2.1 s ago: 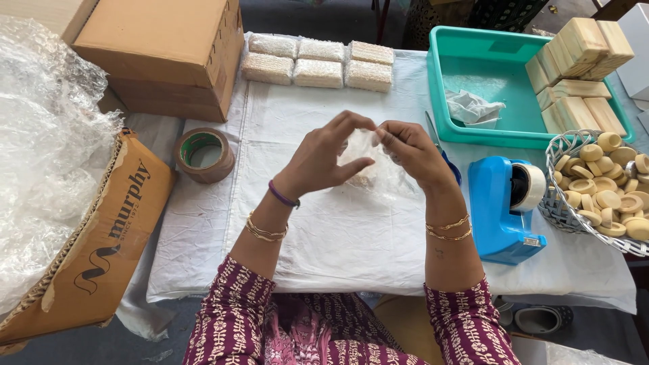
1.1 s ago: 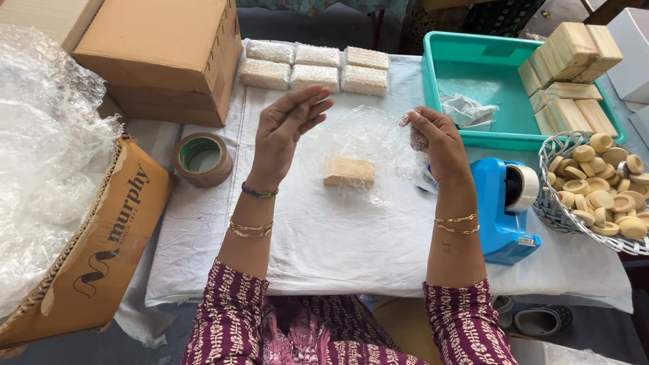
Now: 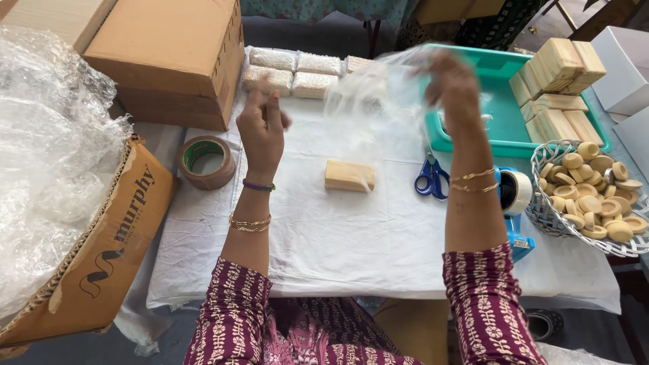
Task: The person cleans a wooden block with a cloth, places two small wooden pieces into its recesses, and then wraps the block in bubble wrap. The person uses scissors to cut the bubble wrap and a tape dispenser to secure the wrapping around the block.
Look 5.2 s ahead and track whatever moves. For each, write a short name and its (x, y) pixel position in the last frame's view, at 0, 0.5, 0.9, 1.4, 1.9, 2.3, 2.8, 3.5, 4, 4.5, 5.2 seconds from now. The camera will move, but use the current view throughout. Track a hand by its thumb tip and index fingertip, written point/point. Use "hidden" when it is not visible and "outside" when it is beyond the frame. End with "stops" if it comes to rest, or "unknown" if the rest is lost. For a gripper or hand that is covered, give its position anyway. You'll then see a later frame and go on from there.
bubble wrap sheet: (375, 106) (358, 121) (363, 132) (367, 126) (366, 125) (370, 133) (367, 143) (361, 126) (358, 96) (353, 87) (342, 134)
left hand: (279, 93)/(278, 80) (283, 92)/(282, 71) (327, 129)/(361, 100) (375, 156)/(377, 136) (373, 146)/(382, 127) (354, 133)/(355, 120) (311, 142)/(328, 117) (307, 104)/(303, 100) (280, 69)/(282, 61) (267, 95)/(277, 84) (291, 138)/(267, 99)
right hand: (447, 54)/(432, 62) (342, 196)/(340, 174) (365, 148)/(359, 144) (386, 142)/(380, 154) (378, 148)/(365, 151) (387, 143)/(373, 146) (382, 144)/(396, 130) (400, 139)/(407, 118) (443, 112)/(448, 102) (415, 132)/(413, 113) (389, 150)/(409, 114)

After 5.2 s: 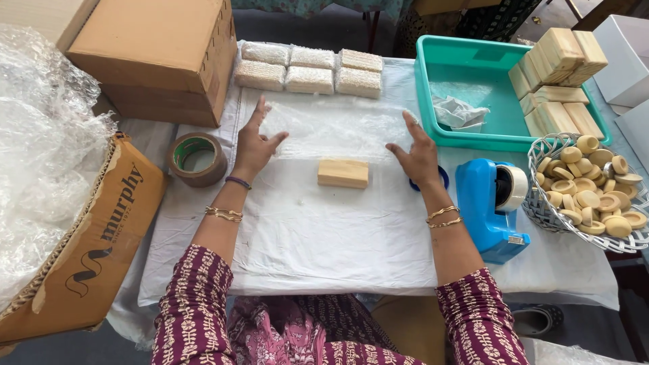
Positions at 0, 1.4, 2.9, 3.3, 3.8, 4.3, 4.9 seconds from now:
wooden block: (343, 173) (338, 171) (326, 215) stops
blue-handled scissors: (436, 176) (436, 176) (418, 213) (360, 200) (353, 181) (355, 172) (354, 165)
left hand: (286, 134)/(261, 94) (317, 152)/(314, 133) (340, 154)/(339, 157) (346, 152)/(344, 153) stops
right hand: (386, 145)/(406, 109) (336, 197)/(336, 153) (421, 227)/(420, 208) (378, 192)/(366, 212) (361, 170)/(360, 194) (358, 165)/(358, 190) (355, 160)/(357, 182)

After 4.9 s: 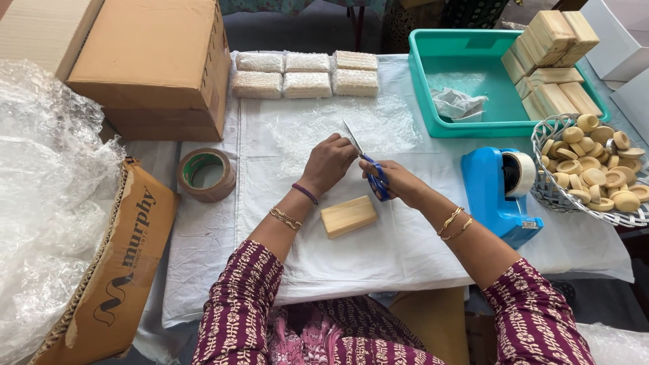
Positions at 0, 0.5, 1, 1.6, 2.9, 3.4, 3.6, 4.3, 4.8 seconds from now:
bubble wrap sheet: (343, 130) (342, 129) (341, 130) (337, 130) (326, 157) (320, 157) (320, 157) (310, 173) (315, 181)
blue-handled scissors: (367, 164) (365, 159) (363, 152) (359, 144) (350, 154) (350, 156) (349, 158) stops
left hand: (355, 156)/(354, 156) (355, 156)/(353, 156) (358, 158)/(355, 157) (362, 162)/(361, 160) (326, 145)/(328, 132) (315, 132)/(306, 88) (317, 138)/(301, 83) (329, 153)/(331, 145) (334, 159)/(333, 153)
right hand: (363, 159)/(366, 180) (362, 152)/(365, 175) (359, 145)/(363, 169) (359, 142)/(367, 160) (369, 172)/(348, 156) (367, 171)/(345, 160) (365, 175)/(345, 162) (368, 185)/(347, 174) (357, 188)/(349, 167)

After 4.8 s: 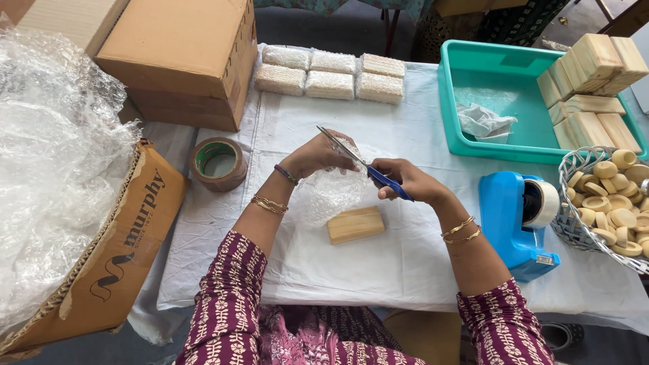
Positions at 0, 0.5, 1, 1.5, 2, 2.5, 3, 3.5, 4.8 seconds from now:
bubble wrap sheet: (333, 185) (338, 186) (339, 188) (348, 185) (355, 176) (351, 146) (407, 165) (409, 160) (398, 147)
bubble wrap offcut: hidden hidden hidden hidden hidden hidden (435, 117) (544, 112) (544, 112)
blue-handled scissors: (369, 168) (371, 166) (372, 163) (429, 120) (476, 125) stops
left hand: (356, 166)/(355, 159) (361, 174)/(355, 166) (361, 175)/(360, 168) (365, 181)/(366, 161) (370, 168)/(380, 120) (322, 106)/(322, 93) (326, 108)/(326, 95) (379, 176)/(378, 167) (388, 147)/(380, 134)
right hand: (376, 198)/(369, 176) (369, 194)/(368, 174) (365, 193)/(372, 172) (408, 135)/(438, 114) (417, 145)/(440, 101) (403, 185)/(401, 148) (473, 108)/(477, 108) (446, 132)/(467, 117) (412, 127)/(408, 133)

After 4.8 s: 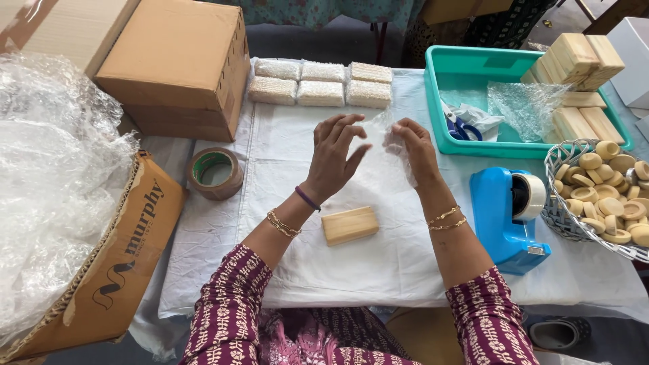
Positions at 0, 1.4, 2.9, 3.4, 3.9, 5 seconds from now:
wooden block: (350, 225) (350, 225) (350, 225) (350, 225) (343, 213) (351, 180)
bubble wrap sheet: (383, 147) (328, 140) (339, 149) (340, 159) (340, 152) (339, 159)
left hand: (373, 147)/(364, 136) (264, 144)/(266, 147) (337, 148)/(329, 124) (293, 133)/(272, 108) (302, 127)/(291, 103) (324, 135)/(301, 107)
right hand: (396, 127)/(393, 133) (395, 176)/(393, 162) (349, 181)/(360, 146) (388, 154)/(397, 142) (356, 230)/(344, 197) (357, 199)/(349, 170)

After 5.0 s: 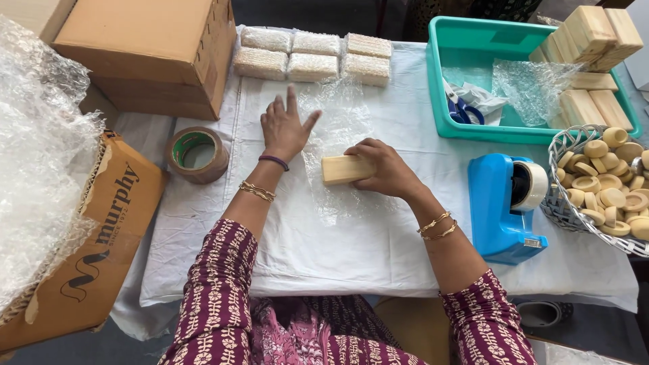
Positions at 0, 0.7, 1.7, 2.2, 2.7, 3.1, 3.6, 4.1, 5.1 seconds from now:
bubble wrap sheet: (337, 144) (340, 144) (337, 131) (340, 131) (346, 131) (345, 130) (345, 129) (346, 124) (346, 123)
left hand: (322, 117)/(298, 86) (350, 181)/(349, 142) (352, 148)/(358, 144) (338, 158)/(331, 152) (337, 149)/(335, 147) (325, 142)/(323, 144) (348, 179)/(347, 159) stops
right hand: (354, 188)/(347, 158) (359, 184)/(353, 146) (360, 188)/(362, 184) (362, 166)/(363, 141) (362, 151)/(362, 152) (360, 153)/(362, 153) (361, 152)/(361, 156) (350, 185)/(354, 151) (351, 189)/(356, 157)

